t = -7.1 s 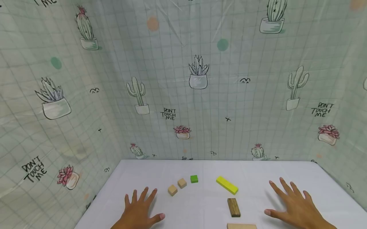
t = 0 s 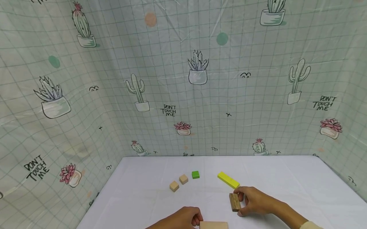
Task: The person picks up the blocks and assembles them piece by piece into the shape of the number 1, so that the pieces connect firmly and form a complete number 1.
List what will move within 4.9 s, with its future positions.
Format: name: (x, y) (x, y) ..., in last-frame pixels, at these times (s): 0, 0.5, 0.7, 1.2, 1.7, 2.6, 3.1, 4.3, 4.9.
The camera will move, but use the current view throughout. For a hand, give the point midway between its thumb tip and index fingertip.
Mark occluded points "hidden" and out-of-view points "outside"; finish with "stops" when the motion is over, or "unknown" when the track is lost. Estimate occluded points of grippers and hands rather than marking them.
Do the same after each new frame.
dark brown wooden block: (235, 202) (234, 202) (235, 202) (234, 201) (235, 202) (234, 202) (232, 202) (221, 206) (215, 211)
right hand: (237, 202) (237, 202) (237, 202) (237, 202) (237, 201) (236, 202) (234, 202) (222, 205) (216, 210)

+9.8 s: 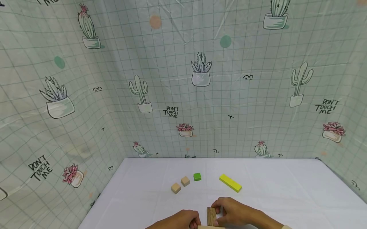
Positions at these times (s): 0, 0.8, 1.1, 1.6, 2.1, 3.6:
right hand: (213, 214) (213, 214) (213, 215) (213, 214) (216, 210) (235, 186)

